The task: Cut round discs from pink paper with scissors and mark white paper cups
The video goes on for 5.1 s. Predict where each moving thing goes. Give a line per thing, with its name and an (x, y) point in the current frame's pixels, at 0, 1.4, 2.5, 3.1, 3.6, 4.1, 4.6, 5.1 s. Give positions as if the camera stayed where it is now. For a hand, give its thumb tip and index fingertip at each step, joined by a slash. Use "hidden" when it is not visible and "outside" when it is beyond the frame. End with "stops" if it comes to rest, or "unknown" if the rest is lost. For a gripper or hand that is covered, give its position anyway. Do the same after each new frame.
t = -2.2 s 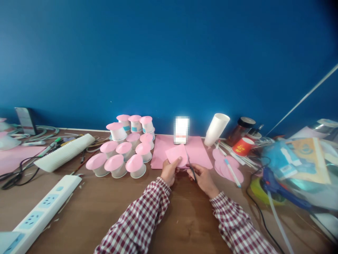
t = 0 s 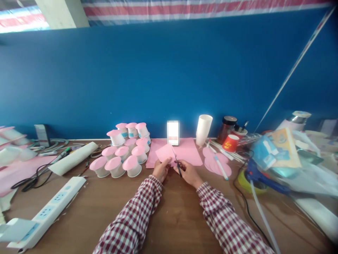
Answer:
left hand: (171, 157)/(171, 155) (172, 160)/(170, 164) (171, 159)/(171, 160) (173, 159)/(173, 161) stops

